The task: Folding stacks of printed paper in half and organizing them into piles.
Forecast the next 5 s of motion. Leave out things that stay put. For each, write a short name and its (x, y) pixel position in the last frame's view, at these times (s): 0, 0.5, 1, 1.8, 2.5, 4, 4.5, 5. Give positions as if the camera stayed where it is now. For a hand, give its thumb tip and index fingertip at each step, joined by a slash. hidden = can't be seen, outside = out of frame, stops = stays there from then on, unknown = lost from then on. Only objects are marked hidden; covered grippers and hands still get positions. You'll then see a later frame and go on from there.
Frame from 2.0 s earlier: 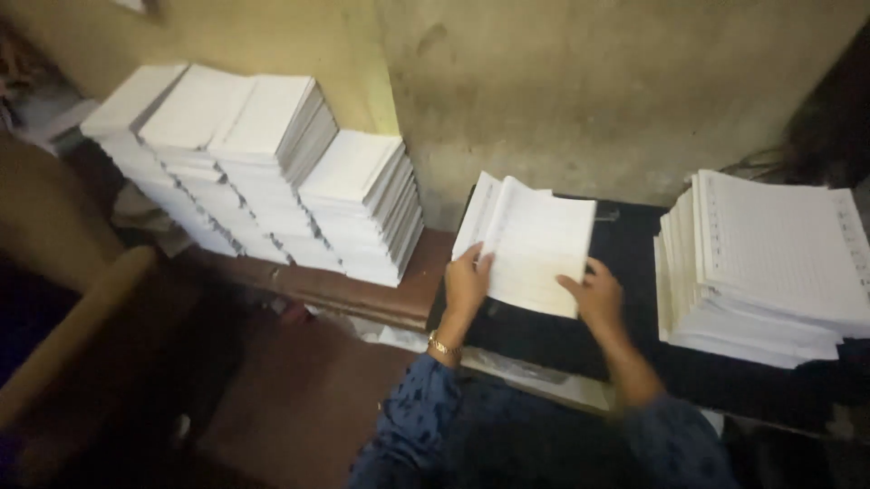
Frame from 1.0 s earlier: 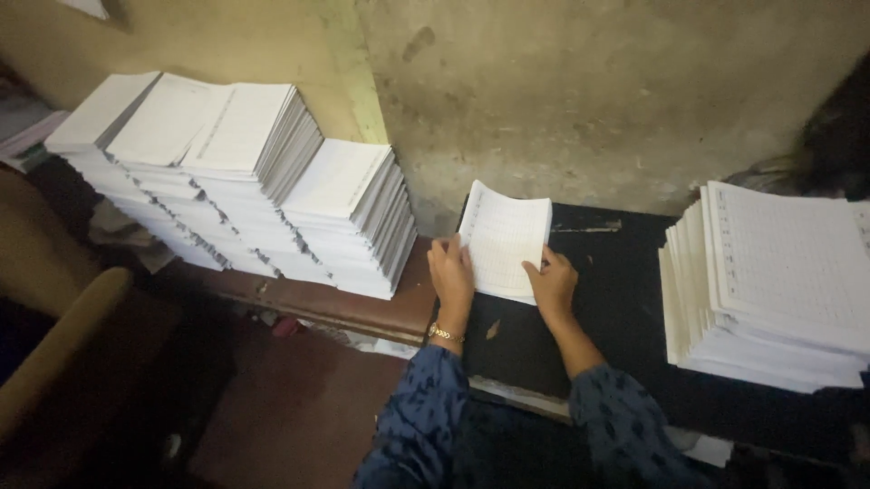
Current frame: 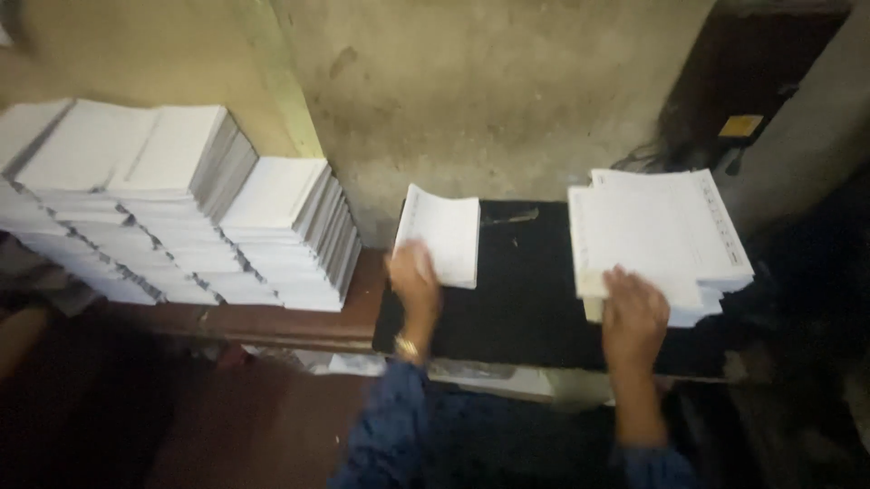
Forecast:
bundle of printed ledger sheets: (655, 234) (531, 329) (532, 338) (535, 338) (536, 348) (532, 338) stops
left hand: (424, 252)/(419, 243) (507, 357)/(499, 339) (551, 417)/(552, 371) (532, 403)/(541, 354) (453, 372)/(460, 371) (543, 408)/(545, 375) (533, 389)/(542, 365) (471, 367)/(472, 384)
right hand: (607, 295)/(604, 274) (546, 394)/(548, 375) (576, 387)/(579, 384) (564, 395)/(568, 379) (596, 400)/(598, 389) (573, 389)/(575, 371) stops

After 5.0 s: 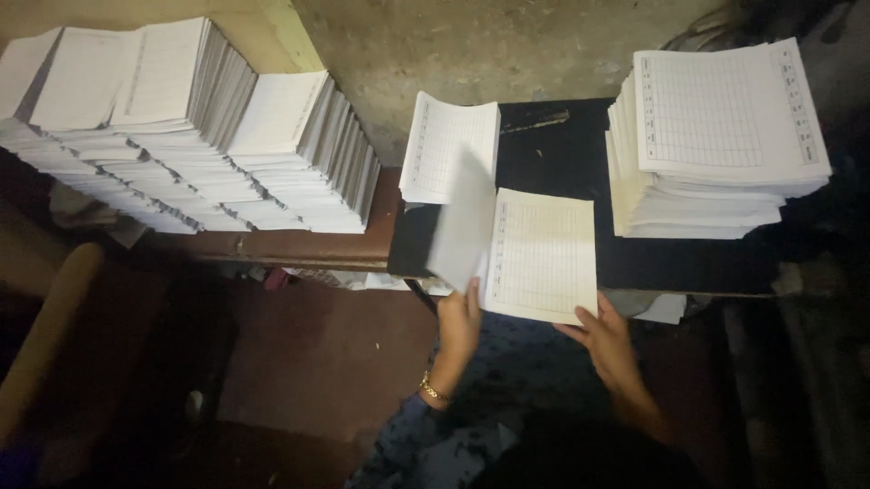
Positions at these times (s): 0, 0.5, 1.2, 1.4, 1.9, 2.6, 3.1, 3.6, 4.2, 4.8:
bundle of printed ledger sheets: (541, 257) (551, 263) (640, 237) (546, 254) (541, 255) (540, 255) stops
left hand: (474, 283)/(477, 299) (458, 284)/(469, 292) (509, 314)/(514, 265) (494, 306)/(475, 249) (528, 321)/(528, 284) (529, 321)/(526, 291) (527, 319)/(525, 293) (559, 333)/(537, 278) (558, 311)/(558, 301) (504, 302)/(432, 276)
right hand: (576, 309)/(585, 286) (604, 314)/(612, 291) (681, 318)/(690, 284) (593, 302)/(597, 277) (587, 307)/(585, 287) (585, 304)/(579, 284) (585, 303)/(578, 282) (580, 305)/(582, 286) (573, 306)/(577, 284) (559, 304)/(577, 282)

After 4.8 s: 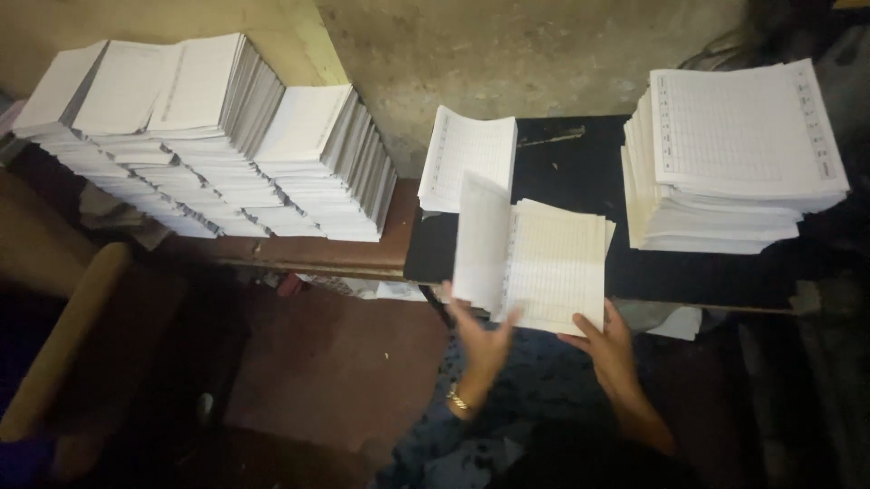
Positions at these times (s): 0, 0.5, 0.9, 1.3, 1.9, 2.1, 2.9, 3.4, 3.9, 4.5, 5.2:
bundle of printed ledger sheets: (552, 268) (558, 268) (573, 284) (659, 293) (651, 244) (563, 270) (566, 267) (567, 267) (567, 271) (579, 280) (681, 283)
left hand: (521, 311)/(451, 283) (485, 279)/(480, 268) (463, 272)/(452, 261) (460, 275)/(451, 263) (525, 331)/(523, 285) (541, 347)/(512, 275) (539, 313)/(542, 309) (527, 295)/(519, 281) (508, 292)/(518, 269) (446, 279)/(454, 274) (533, 332)/(526, 293)
right hand: (576, 315)/(594, 295) (601, 316)/(599, 299) (636, 326)/(634, 307) (793, 367)/(797, 336) (657, 332)/(677, 289) (593, 317)/(598, 288) (609, 304)/(607, 284) (594, 313)/(603, 287) (591, 314)/(599, 289) (631, 333)/(632, 304) (738, 382)/(741, 322)

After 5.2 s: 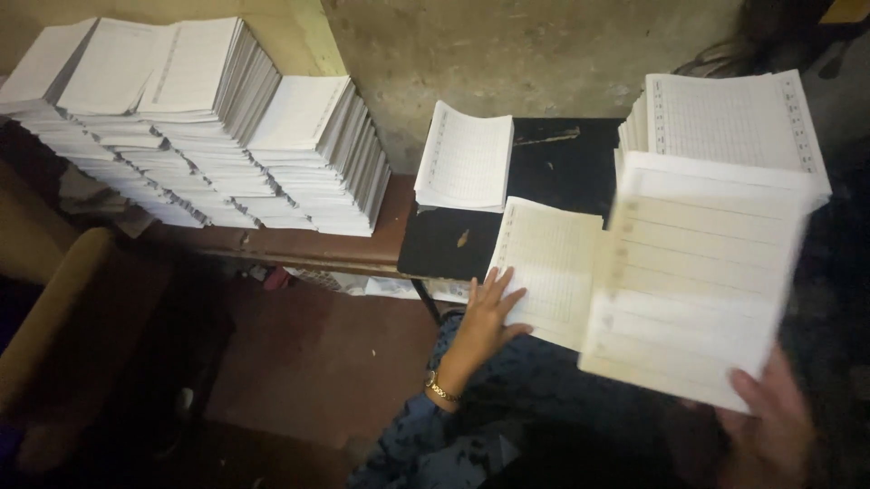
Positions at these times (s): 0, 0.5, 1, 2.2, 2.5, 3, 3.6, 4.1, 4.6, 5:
bundle of printed ledger sheets: (677, 281) (553, 269) (554, 268) (557, 266) (568, 266) (704, 295) (555, 265) stops
left hand: (530, 329)/(524, 290) (545, 339)/(548, 302) (543, 335)/(543, 307) (524, 320)/(515, 269) (481, 291)/(490, 296) (490, 322)/(531, 283) (542, 331)/(538, 298) (528, 305)/(534, 301) (518, 296)/(511, 292) (514, 294)/(498, 296)
right hand: (732, 376)/(734, 319) (585, 312)/(594, 284) (596, 303)/(590, 283) (590, 300)/(589, 287) (593, 310)/(602, 282) (742, 383)/(751, 324) (581, 301)/(594, 277) (611, 285)/(588, 275) (589, 293)/(586, 279) (611, 286)/(578, 280)

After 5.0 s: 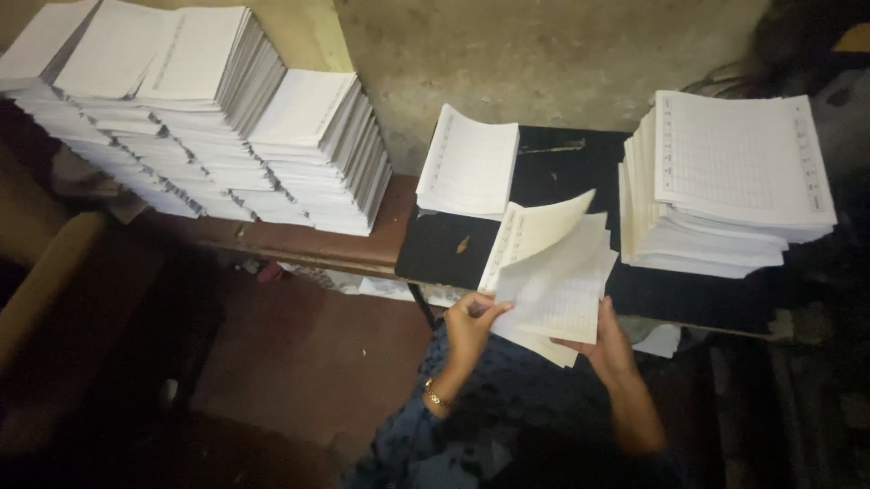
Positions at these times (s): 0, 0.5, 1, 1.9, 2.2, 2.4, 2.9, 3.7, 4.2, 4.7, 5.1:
bundle of printed ledger sheets: (552, 272) (562, 279) (707, 323) (552, 282) (550, 279) (551, 279) (559, 281) (563, 280) (553, 280) stops
left hand: (513, 304)/(496, 306) (499, 298)/(509, 282) (502, 308)/(514, 278) (542, 356)/(543, 326) (535, 336)/(535, 326) (525, 318)/(525, 312) (489, 304)/(491, 299) (493, 312)/(502, 278) (533, 343)/(533, 322) (533, 341)/(532, 316) (527, 329)/(521, 284)
right hand: (611, 300)/(578, 292) (580, 325)/(600, 294) (733, 404)/(765, 329) (574, 320)/(589, 290) (588, 312)/(593, 296) (595, 311)/(593, 298) (589, 328)/(612, 295) (593, 321)/(618, 296) (581, 312)/(593, 290) (587, 305)/(591, 289) (573, 323)/(591, 294)

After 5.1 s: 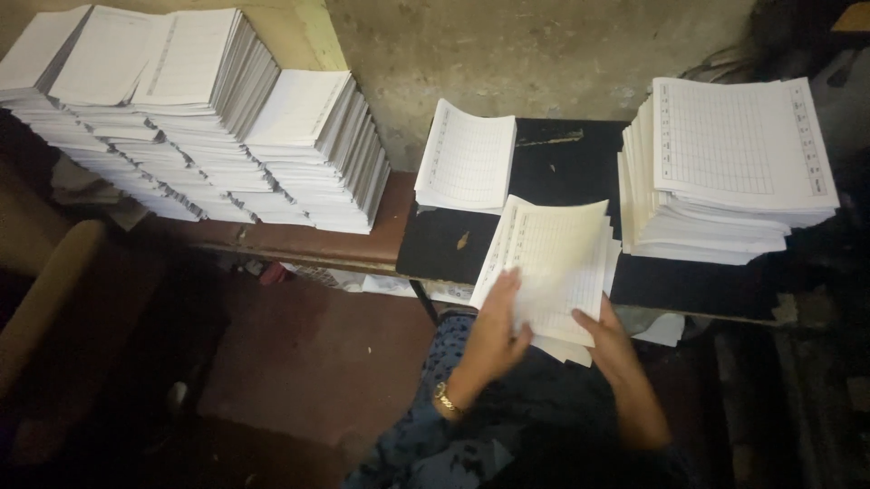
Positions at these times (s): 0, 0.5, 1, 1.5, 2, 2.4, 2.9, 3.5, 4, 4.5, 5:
bundle of printed ledger sheets: (552, 273) (580, 281) (632, 284) (559, 276) (558, 274) (565, 274) (675, 299) (559, 275) (556, 268) (558, 267) (562, 272)
left hand: (529, 323)/(522, 278) (477, 292)/(485, 309) (527, 316)/(525, 279) (543, 337)/(544, 310) (519, 315)/(518, 306) (495, 303)/(498, 306) (544, 337)/(539, 294) (554, 341)/(555, 324) (538, 316)/(538, 310) (544, 327)/(532, 298) (506, 314)/(516, 277)
right hand: (575, 316)/(592, 286) (621, 327)/(625, 292) (664, 345)/(683, 307) (582, 309)/(604, 282) (582, 309)/(600, 285) (593, 314)/(607, 291) (725, 367)/(743, 334) (591, 305)/(599, 282) (606, 294)/(583, 280) (598, 296)/(580, 282) (590, 317)/(605, 288)

